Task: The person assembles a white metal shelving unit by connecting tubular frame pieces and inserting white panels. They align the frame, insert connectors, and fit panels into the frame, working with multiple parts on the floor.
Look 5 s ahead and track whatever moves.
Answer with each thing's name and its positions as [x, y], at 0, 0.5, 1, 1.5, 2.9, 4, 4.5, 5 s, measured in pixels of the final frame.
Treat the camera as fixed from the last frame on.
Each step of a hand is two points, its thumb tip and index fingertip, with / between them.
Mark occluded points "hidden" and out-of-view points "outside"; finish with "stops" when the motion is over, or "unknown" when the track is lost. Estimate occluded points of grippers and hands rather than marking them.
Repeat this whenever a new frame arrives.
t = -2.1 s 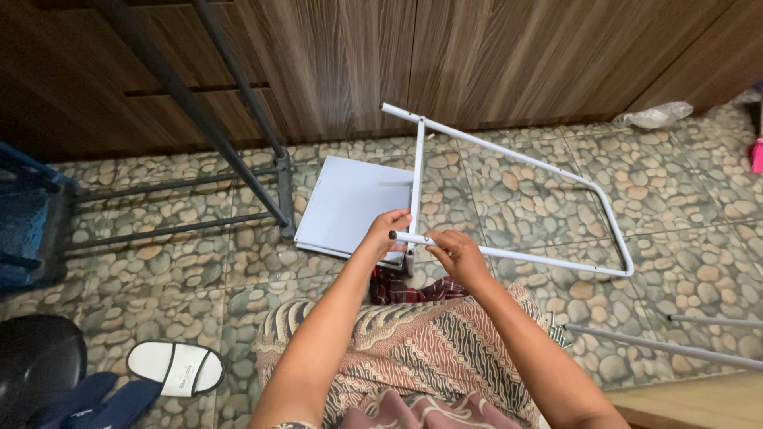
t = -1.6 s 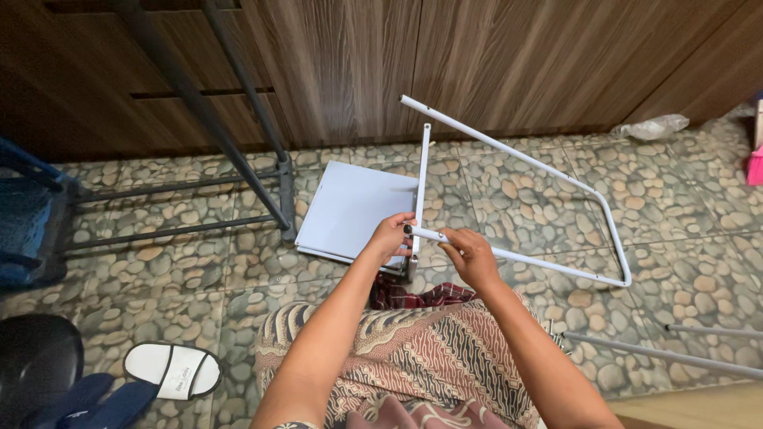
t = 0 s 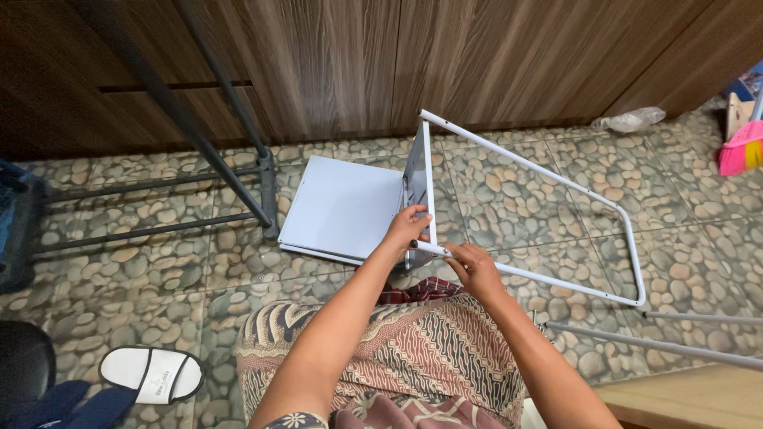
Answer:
white U-shaped tube frame: [536, 276] [534, 277] [543, 283] [568, 270] [575, 217] [569, 206] [588, 239] [593, 241]
white shelf panel: [421, 191] [415, 185] [420, 188] [418, 191] [405, 197] [403, 195] [406, 202] [410, 199]
left hand: [432, 217]/[429, 211] [446, 241]/[425, 216] [449, 250]/[441, 225] [444, 256]/[439, 245] [416, 251]/[407, 254] [410, 247]/[408, 252] [416, 250]/[407, 253] [418, 240]/[411, 229]
right hand: [447, 262]/[445, 248] [438, 262]/[440, 254] [441, 264]/[443, 254] [441, 267]/[439, 257] [421, 266]/[424, 253] [548, 200]/[527, 195] [567, 220]/[547, 234] [567, 227]/[547, 230]

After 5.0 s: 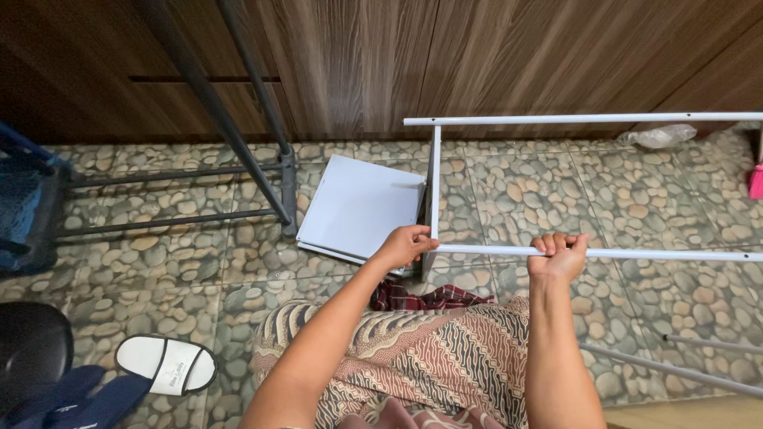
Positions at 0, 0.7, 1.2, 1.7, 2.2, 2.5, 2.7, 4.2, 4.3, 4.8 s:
white U-shaped tube frame: [620, 254] [618, 253] [613, 251] [563, 247] [559, 247] [584, 241] [587, 235] [588, 210] [591, 215] [590, 204]
white shelf panel: [432, 200] [432, 199] [432, 193] [431, 189] [429, 185] [434, 188] [443, 188] [451, 194] stops
left hand: [438, 242]/[430, 230] [425, 234]/[432, 231] [422, 236]/[426, 244] [427, 235]/[434, 232] [431, 235]/[439, 234] [428, 237]/[425, 226] [427, 237]/[423, 224] [430, 242]/[432, 224] [432, 244]/[434, 225] [430, 249]/[437, 231]
right hand: [592, 238]/[571, 240] [492, 211]/[498, 193] [428, 218]/[446, 200] [428, 216]/[449, 198] [433, 257]/[432, 220] [431, 259]/[438, 234] [430, 259]/[441, 241] [536, 207]/[554, 212] [531, 213]/[528, 214] [540, 210]/[535, 207]

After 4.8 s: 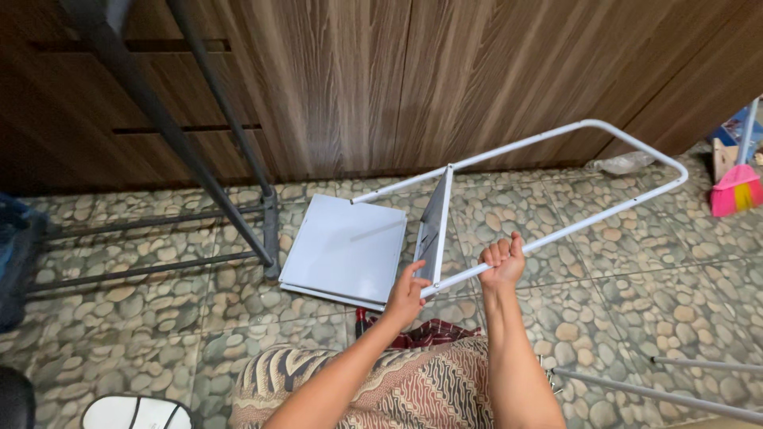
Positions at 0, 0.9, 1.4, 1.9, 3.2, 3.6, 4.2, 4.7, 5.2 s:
white U-shaped tube frame: [566, 231] [573, 215] [579, 223] [572, 228] [615, 233] [619, 226] [623, 234] [618, 239] [630, 234]
white shelf panel: [435, 230] [429, 256] [419, 264] [417, 269] [446, 279] [454, 284] [452, 282] [457, 279] [463, 274]
left hand: [417, 283]/[422, 265] [415, 327]/[419, 303] [425, 324]/[421, 297] [404, 217]/[380, 213] [396, 221]/[396, 207] [392, 224]/[398, 219] [391, 222]/[401, 220] [395, 212]/[404, 211] [408, 212]/[415, 207]
right hand: [520, 238]/[515, 235] [520, 248]/[513, 244] [527, 251]/[521, 247] [525, 254]/[519, 250] [579, 254]/[577, 251] [581, 250]/[580, 247] [582, 252]/[582, 245] [580, 254]/[579, 249] [588, 253]/[587, 246]

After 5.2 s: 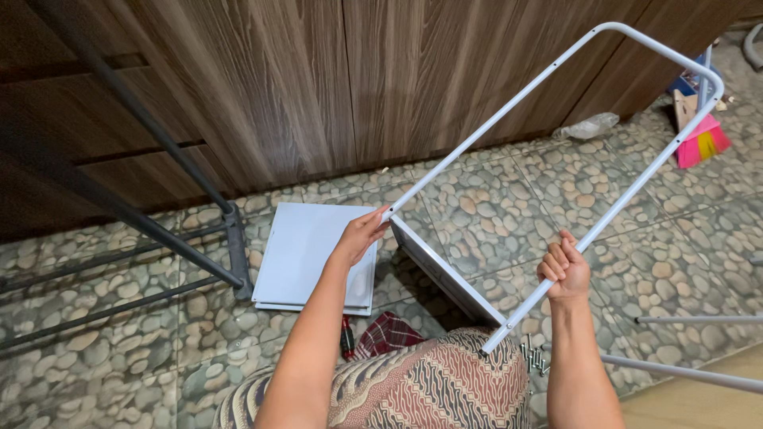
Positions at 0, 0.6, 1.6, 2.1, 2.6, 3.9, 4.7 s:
white U-shaped tube frame: [608, 217] [605, 213] [620, 214] [618, 214] [597, 232] stops
left hand: [379, 216]/[387, 209] [382, 223]/[392, 211] [396, 202]/[398, 200] [397, 200]/[400, 197] [388, 201]/[391, 197] stops
right hand: [568, 239]/[566, 233] [569, 237]/[567, 230] [576, 238]/[575, 232] [584, 239]/[577, 225] [549, 318]/[548, 328] [541, 338]/[536, 331] [533, 320]/[523, 325]

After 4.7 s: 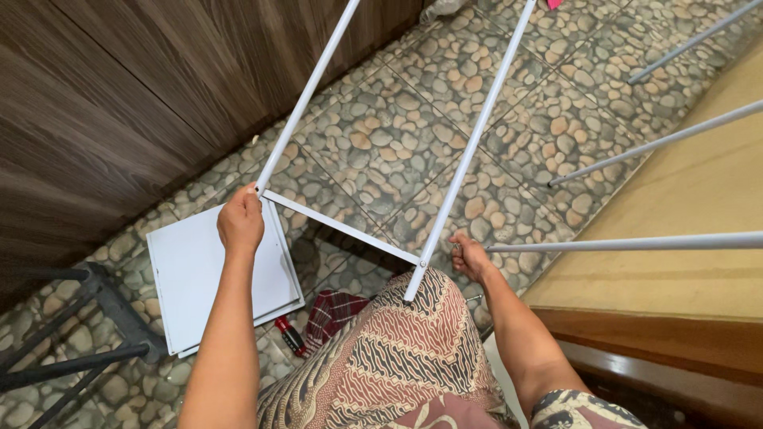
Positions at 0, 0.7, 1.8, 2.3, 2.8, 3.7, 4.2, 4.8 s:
white U-shaped tube frame: [479, 129] [480, 129] [481, 127] [481, 122] [480, 120] [481, 108] [478, 116] [475, 130]
small metal screw: hidden hidden hidden [461, 225] [460, 226] [390, 206] [301, 192] hidden
right hand: [458, 234]/[451, 242] [452, 226]/[447, 236] [446, 230]/[443, 229] [458, 225]/[456, 225] [465, 210]/[455, 221] [388, 187]/[382, 208] [321, 174]/[311, 191] [405, 164]/[400, 167]

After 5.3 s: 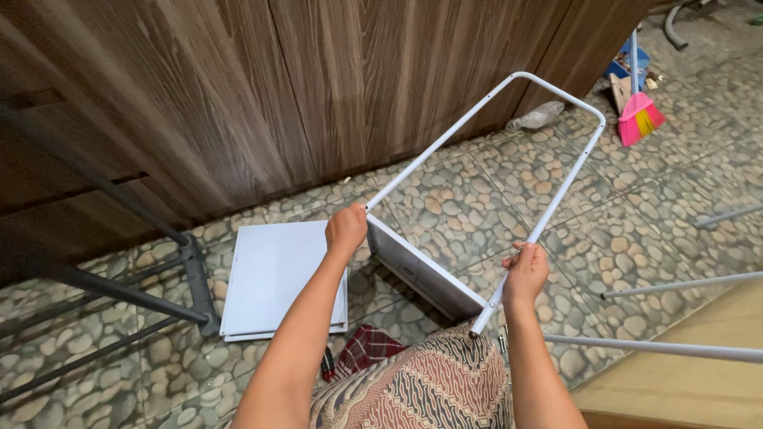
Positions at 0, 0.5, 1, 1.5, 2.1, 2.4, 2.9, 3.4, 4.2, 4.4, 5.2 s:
white shelf panel: [422, 269] [421, 270] [414, 274] [412, 273] [411, 274] [415, 273] [417, 272] [421, 269] [413, 274] [411, 272] [409, 278]
left hand: [362, 207]/[361, 210] [358, 202]/[364, 201] [377, 215]/[368, 203] [372, 217]/[369, 208] [368, 214]/[366, 210] [368, 215]/[366, 210] [366, 213]/[366, 209] [364, 210]/[362, 207] [364, 210]/[363, 207] stops
right hand: [531, 243]/[517, 245] [511, 232]/[503, 238] [383, 203]/[379, 208] [374, 208]/[377, 210] [377, 213]/[380, 210] [381, 213]/[381, 209] [386, 203]/[384, 195] [375, 202]/[362, 188] [376, 205]/[380, 201] [372, 206]/[375, 204] [371, 219]/[364, 199]

